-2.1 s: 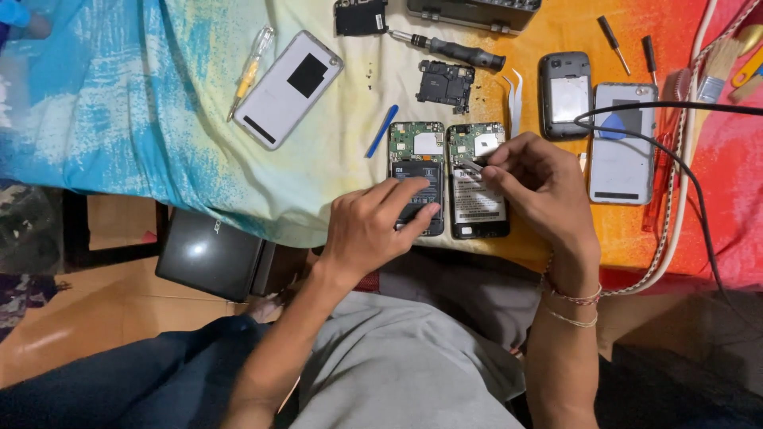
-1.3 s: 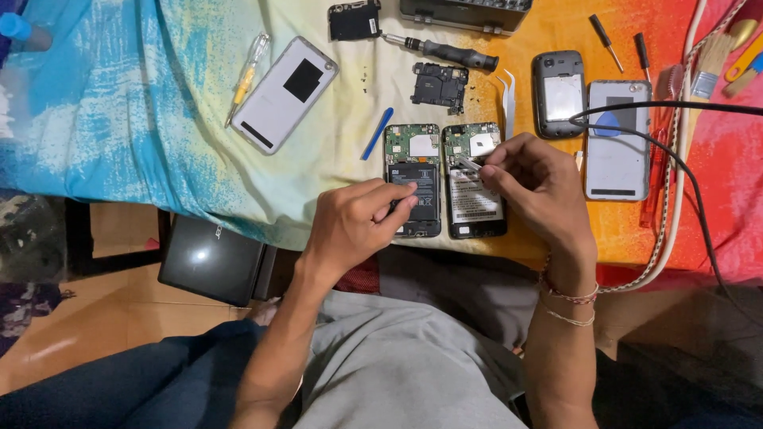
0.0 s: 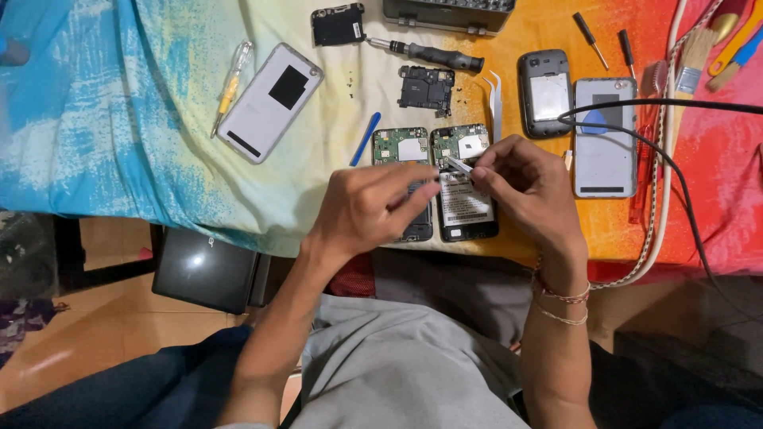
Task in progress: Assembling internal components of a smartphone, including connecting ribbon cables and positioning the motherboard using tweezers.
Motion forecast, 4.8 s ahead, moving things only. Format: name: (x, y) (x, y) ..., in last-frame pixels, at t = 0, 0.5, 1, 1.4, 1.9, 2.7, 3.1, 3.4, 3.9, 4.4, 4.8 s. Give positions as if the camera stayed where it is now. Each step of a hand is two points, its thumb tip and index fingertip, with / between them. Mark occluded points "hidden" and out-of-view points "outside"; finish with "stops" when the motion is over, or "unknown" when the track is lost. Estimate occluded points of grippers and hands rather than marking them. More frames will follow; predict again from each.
straight metal tweezers: (465, 168) (466, 169) (468, 168) (466, 169) (466, 169) (465, 169) (465, 169) (465, 170) (466, 169) (477, 161) (497, 166)
left hand: (440, 188)/(439, 181) (444, 128)/(444, 132) (449, 128)/(444, 133) (449, 126)/(443, 134) (450, 130)/(443, 133) (452, 130)/(443, 133) (447, 123)/(451, 129) (444, 143)/(445, 142) (452, 131)/(449, 132) (456, 123)/(453, 123) (447, 147)/(451, 136)
right hand: (472, 171)/(473, 164) (473, 174)/(476, 168) (475, 172)/(477, 166) (475, 171)/(476, 166) (475, 171)/(476, 166) (474, 172)/(476, 167) (474, 173)/(475, 167) (474, 173)/(474, 167) (474, 173)/(474, 167) (483, 165)/(485, 159) (496, 169)/(505, 165)

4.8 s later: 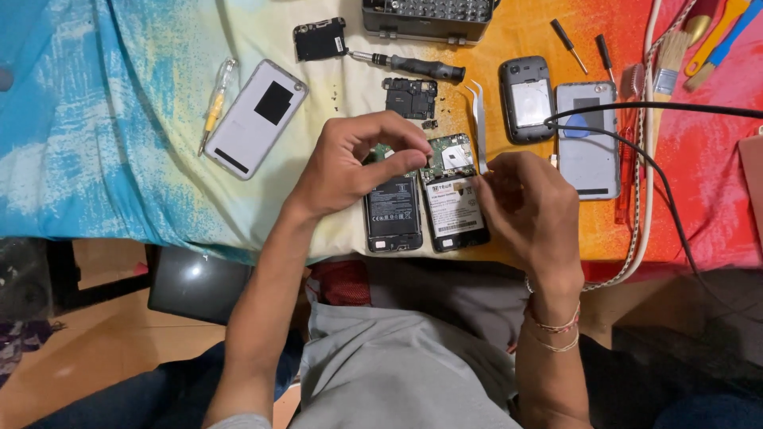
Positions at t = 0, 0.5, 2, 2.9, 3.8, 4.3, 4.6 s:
straight metal tweezers: (480, 174) (463, 172) (460, 156) (467, 159) stops
left hand: (428, 160)/(431, 148) (353, 139)/(353, 133) (421, 149)/(425, 145) (429, 143)/(433, 138) (428, 148)/(436, 146) (416, 144)/(433, 142) (415, 143)/(432, 147)
right hand: (479, 177)/(488, 173) (435, 169)/(442, 164) (445, 147)/(443, 141) (460, 159)/(461, 141) stops

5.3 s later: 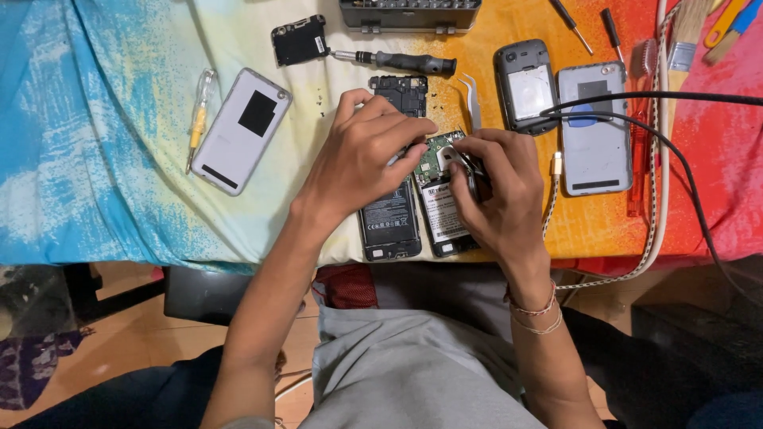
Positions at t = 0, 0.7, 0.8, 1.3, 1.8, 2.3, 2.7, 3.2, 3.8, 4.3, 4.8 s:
opened smartphone with white-labelled battery: (447, 194) (447, 193) (447, 194) (448, 193) (447, 194) (446, 198) (444, 201) (427, 205) (427, 205) (427, 205) (433, 211)
straight metal tweezers: (466, 166) (467, 166) (467, 166) (468, 166) (466, 166) (465, 167) (466, 169) (467, 181) (487, 205) (456, 168) (457, 167)
left hand: (421, 143)/(434, 134) (402, 146)/(424, 149) (401, 146)/(423, 151) (407, 140)/(426, 153) (414, 137)/(419, 152) (413, 138)/(420, 151) (411, 136)/(420, 151) (348, 200)/(359, 172) (355, 206)/(363, 186) (357, 207)/(365, 193) (359, 207)/(365, 197)
right hand: (457, 162)/(456, 145) (457, 163)/(454, 146) (459, 163)/(456, 146) (457, 163)/(454, 146) (456, 162)/(454, 145) (454, 164)/(454, 147) (453, 167)/(453, 150) (458, 167)/(444, 163) (400, 187)/(385, 181) (455, 202)/(439, 198) (458, 196)/(443, 194)

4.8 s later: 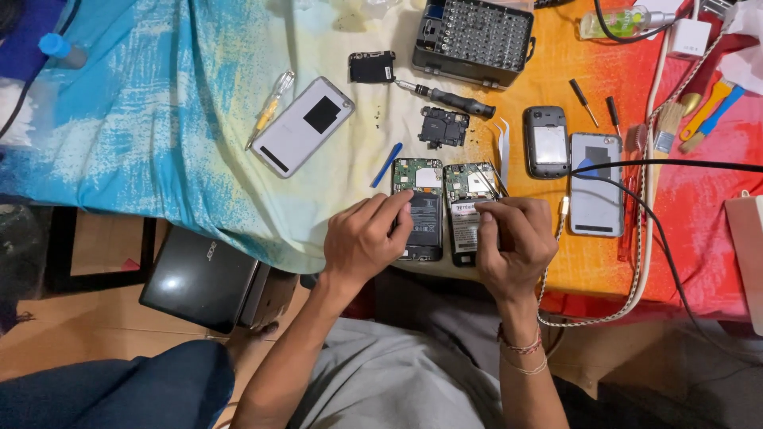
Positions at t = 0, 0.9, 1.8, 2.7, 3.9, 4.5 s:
left hand: (404, 204)/(410, 196) (403, 203)/(411, 197) (388, 164)/(450, 195) (441, 161)/(464, 174) (447, 156)/(460, 171) (457, 154)/(453, 175)
right hand: (490, 209)/(478, 205) (505, 202)/(489, 196) stops

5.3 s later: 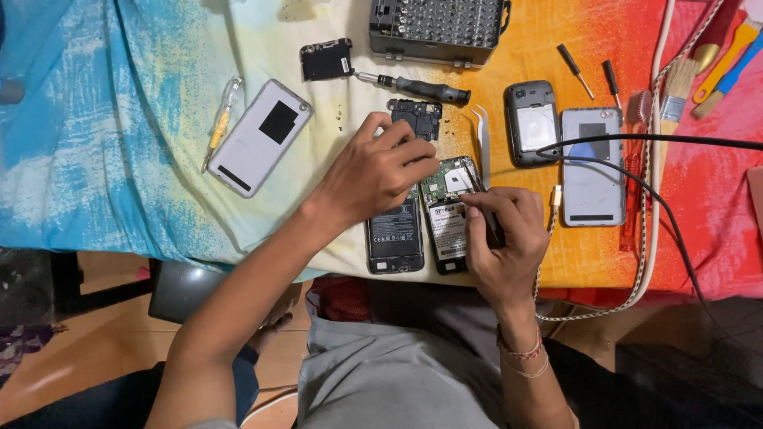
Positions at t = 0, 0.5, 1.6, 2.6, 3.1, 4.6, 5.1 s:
opened smartphone with white-labelled battery: (452, 214) (453, 215) (454, 217) (473, 201) (451, 182) (443, 206) (443, 212)
left hand: (421, 152)/(427, 168) (415, 151)/(430, 171) (403, 159)/(430, 179) (430, 182)/(449, 132) (455, 231)/(411, 133) (448, 254)/(438, 168) (450, 262)/(435, 172)
right hand: (477, 203)/(463, 196) (476, 203)/(464, 196) (453, 228)/(468, 210) (461, 225)/(480, 209) (469, 213)/(472, 199) (462, 220)/(458, 235) (460, 229)/(456, 241)

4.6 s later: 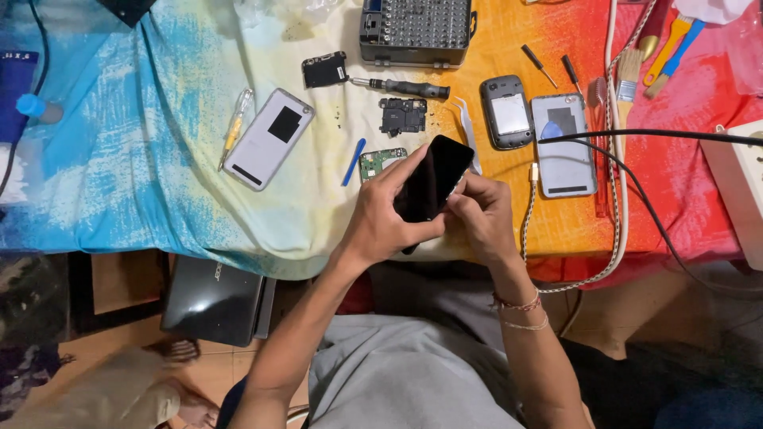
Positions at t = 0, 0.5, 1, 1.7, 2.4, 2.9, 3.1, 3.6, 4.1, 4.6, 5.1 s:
opened smartphone with white-labelled battery: (433, 180) (433, 185) (430, 192) (430, 199) (428, 189) (428, 189) (428, 189) (429, 190) (428, 189) (425, 186) (414, 179)
left hand: (440, 218)/(425, 143) (442, 225)/(423, 146) (452, 246)/(420, 147) (417, 222)/(418, 149) (433, 231)/(417, 151) (434, 232)/(418, 152) (434, 232)/(418, 153) (434, 234)/(418, 153) (433, 233)/(417, 152) (435, 233)/(409, 149) (430, 231)/(388, 141)
right hand: (451, 195)/(449, 209) (450, 202)/(448, 214) (442, 208)/(436, 220) (440, 206)/(432, 219) (449, 198)/(444, 209) (449, 197)/(446, 208) (450, 197)/(445, 208) (450, 199)/(444, 208) (451, 199)/(444, 209) (451, 201)/(442, 211) (438, 191)/(433, 205)

